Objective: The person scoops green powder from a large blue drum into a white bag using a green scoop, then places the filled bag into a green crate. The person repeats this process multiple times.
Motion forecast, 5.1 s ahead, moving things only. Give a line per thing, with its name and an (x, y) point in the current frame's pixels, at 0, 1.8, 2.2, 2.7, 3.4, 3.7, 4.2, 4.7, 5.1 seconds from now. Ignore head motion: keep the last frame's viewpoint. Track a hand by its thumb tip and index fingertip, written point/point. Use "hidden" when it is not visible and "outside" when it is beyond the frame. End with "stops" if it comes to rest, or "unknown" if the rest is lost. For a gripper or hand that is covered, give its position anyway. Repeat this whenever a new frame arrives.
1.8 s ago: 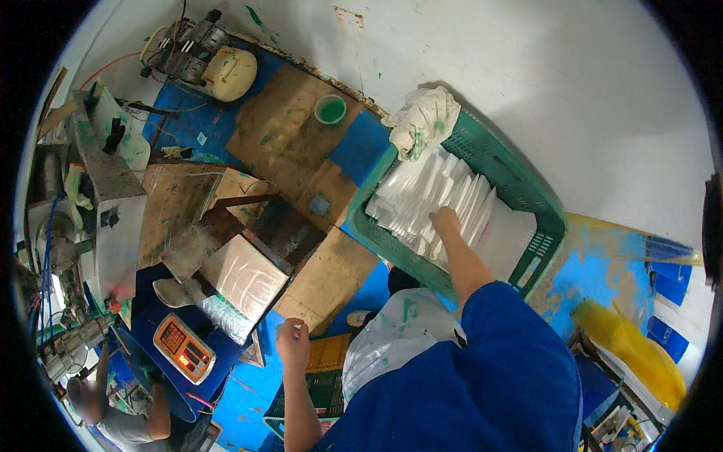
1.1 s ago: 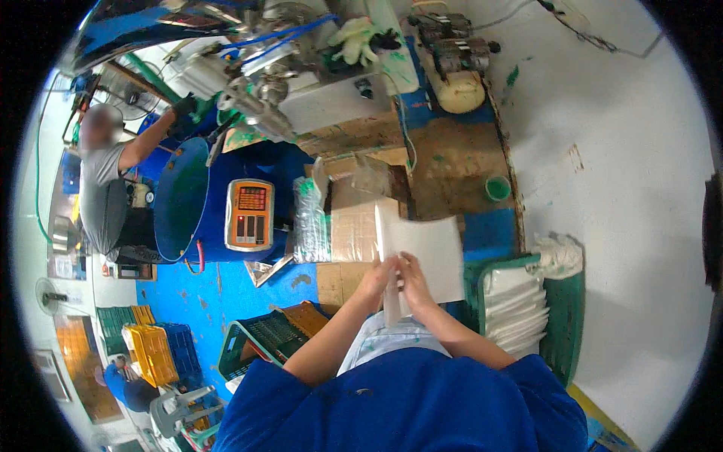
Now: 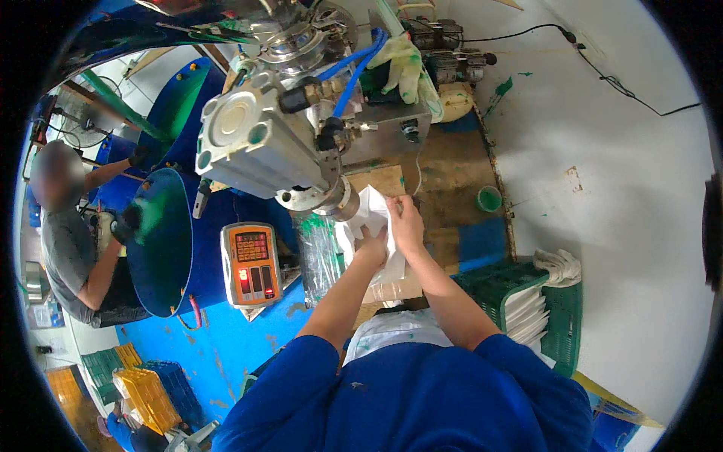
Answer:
black-handled ladle: hidden (203, 158) (206, 158) (200, 156) (204, 169) (209, 171) (220, 199) (368, 277) (372, 296)
left hand: (380, 254)/(382, 225) (182, 163)/(184, 168) (170, 177)/(175, 184) (166, 177)/(173, 184) (170, 196)/(176, 205) (174, 203)/(179, 211) (175, 244)/(182, 247) (381, 300)/(373, 291) (374, 323)/(366, 319)
right hand: (389, 201)/(397, 203) (467, 304)/(463, 308) (459, 309)/(457, 313) (451, 316)/(451, 320) (478, 300)/(478, 303) (487, 302)/(486, 306) (485, 301)/(484, 306) (490, 289)/(488, 292) (481, 295)/(481, 298)

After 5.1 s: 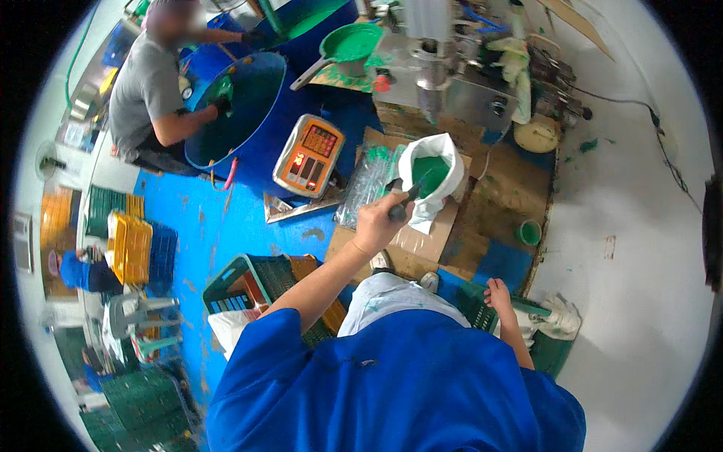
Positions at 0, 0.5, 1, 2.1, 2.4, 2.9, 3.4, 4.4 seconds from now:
white plastic bag: (432, 177) (432, 177) (435, 181) (227, 309) (221, 325) (223, 297) stops
black-handled ladle: (411, 195) (292, 75) (338, 57) stops
left hand: (406, 203)/(402, 196) (270, 79)/(274, 84) (377, 168)/(378, 173) (205, 346)/(205, 339) (217, 339)/(216, 342) (212, 341)/(208, 341) (276, 253)/(272, 251) (486, 279)/(482, 282)
right hand: (489, 279)/(487, 284) (482, 227)/(479, 233) (458, 147)/(467, 150) (190, 293)/(190, 285) (197, 322)/(193, 315) (190, 287)/(186, 284) (488, 291)/(488, 292) (532, 317)/(527, 310)

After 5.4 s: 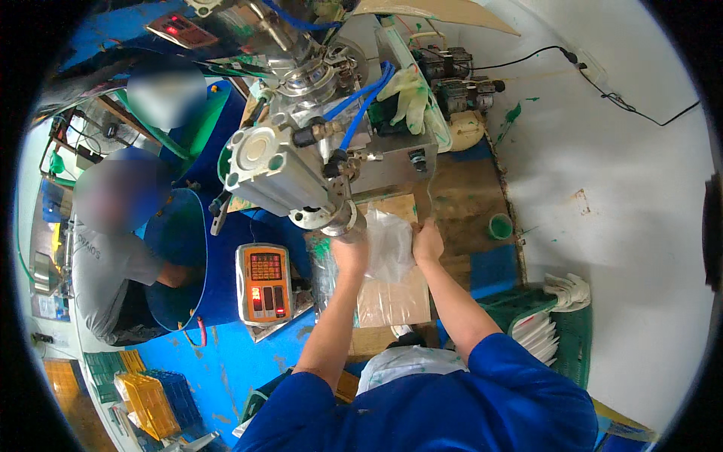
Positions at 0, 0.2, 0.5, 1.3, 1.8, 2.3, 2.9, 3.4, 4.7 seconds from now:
black-handled ladle: hidden (238, 189) (238, 189) (238, 189) (239, 192) (228, 172) (224, 187) (216, 180) (212, 206)
left hand: (365, 228)/(353, 223) (398, 265)/(392, 249) (394, 267)/(395, 267) (348, 351)/(341, 341) (229, 219)/(214, 202) (211, 179)/(210, 178) (191, 195)/(197, 202) (180, 193)/(186, 200) (161, 227)/(167, 231)
right hand: (413, 218)/(419, 225) (398, 224)/(404, 224) (403, 229)/(405, 230) (427, 246)/(423, 247) (474, 309)/(473, 312) (467, 340)/(469, 341) (468, 340)/(469, 342) (464, 343)/(465, 345) (465, 336)/(465, 340)

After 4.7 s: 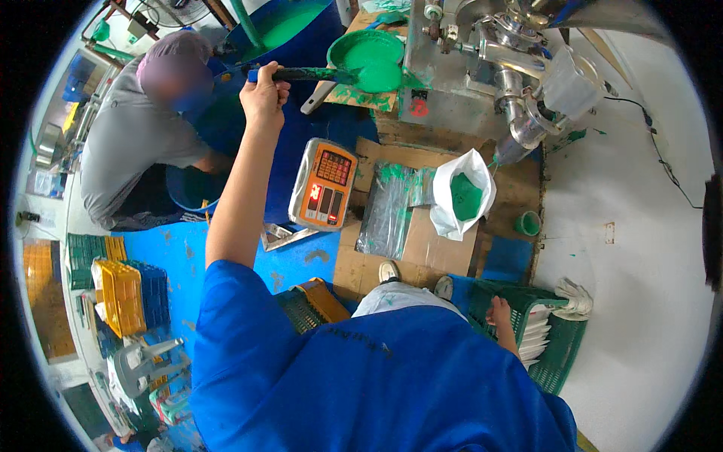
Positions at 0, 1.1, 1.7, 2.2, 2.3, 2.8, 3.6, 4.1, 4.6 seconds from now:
white plastic bag: (462, 195) (462, 195) (462, 195) (464, 199) (465, 195) (458, 267) (326, 428) (339, 411) (350, 396)
black-handled ladle: (328, 75) (471, 232) (333, 57) (375, 78) (375, 78) hidden hidden hidden hidden
left hand: (274, 64)/(278, 72) (485, 246)/(484, 240) (322, 67)/(319, 65) (444, 218)/(442, 215) (453, 216)/(452, 214) (433, 288)/(429, 283) (335, 449)/(331, 442) (336, 426)/(336, 426) (326, 389)/(321, 386)
right hand: (496, 296)/(492, 301) (529, 280)/(526, 284) (514, 245)/(510, 249) (481, 167)/(485, 165) (482, 168)/(486, 167) (480, 235)/(486, 234) (297, 430)/(290, 424) (329, 394)/(321, 389) (542, 296)/(545, 295)

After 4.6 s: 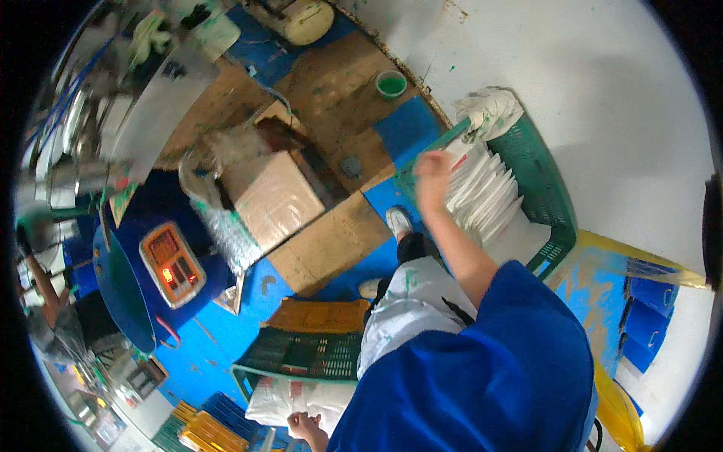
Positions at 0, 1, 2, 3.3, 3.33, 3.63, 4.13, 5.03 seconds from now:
white plastic bag: hidden (347, 192) (193, 178) (221, 165) (224, 164) (226, 178) stops
white plastic bag with red label: hidden hidden hidden hidden hidden (505, 185) (477, 164) (463, 188)
left hand: (305, 413)/(300, 414) (287, 221)/(306, 213) (231, 181)/(228, 166) (277, 206)/(271, 218) (279, 210)/(271, 223) (312, 264)/(305, 272) (330, 250)/(325, 255) (104, 224)/(91, 218)
right hand: (419, 170)/(421, 166) (313, 211)/(311, 221) (205, 141)/(217, 138) (260, 123)/(265, 129) (287, 125)/(290, 129) (501, 171)/(504, 182) (442, 175)/(444, 177) (396, 160)/(403, 164)

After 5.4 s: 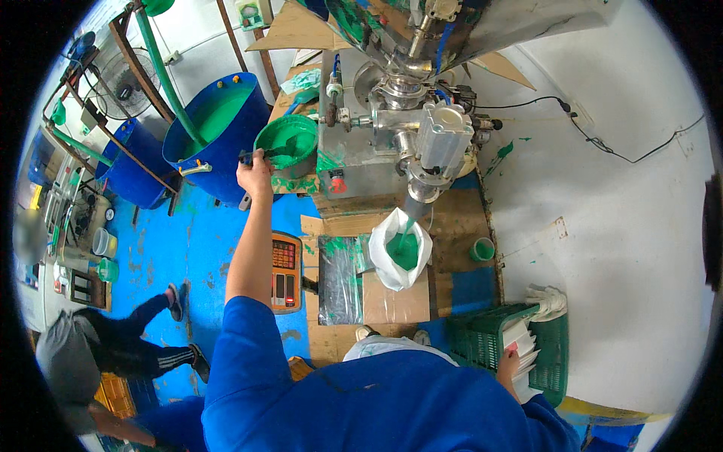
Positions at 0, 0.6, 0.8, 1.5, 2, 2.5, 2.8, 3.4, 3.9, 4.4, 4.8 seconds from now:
white plastic bag: (400, 249) (400, 249) (400, 249) (400, 249) (400, 249) (400, 249) (400, 249) (405, 257) (399, 323) outside outside
black-handled ladle: (275, 153) (266, 162) (256, 165) (338, 252) (411, 281) (331, 269) (259, 161) (299, 168) hidden hidden hidden
left hand: (260, 150)/(262, 154) (236, 168)/(246, 174) (224, 172)/(234, 179) (318, 263)/(321, 269) (432, 299)/(431, 286) (300, 297)/(304, 298) (259, 178)/(254, 172) (395, 279)/(395, 274) (378, 353)/(372, 358) outside outside
right hand: (508, 348)/(508, 353) (493, 341)/(492, 345) (492, 343)/(491, 347) (514, 309)/(512, 314) (528, 305)/(525, 310) (504, 293)/(502, 299) (476, 275)/(475, 281) (407, 225)/(408, 228) (410, 289)/(409, 292) outside outside

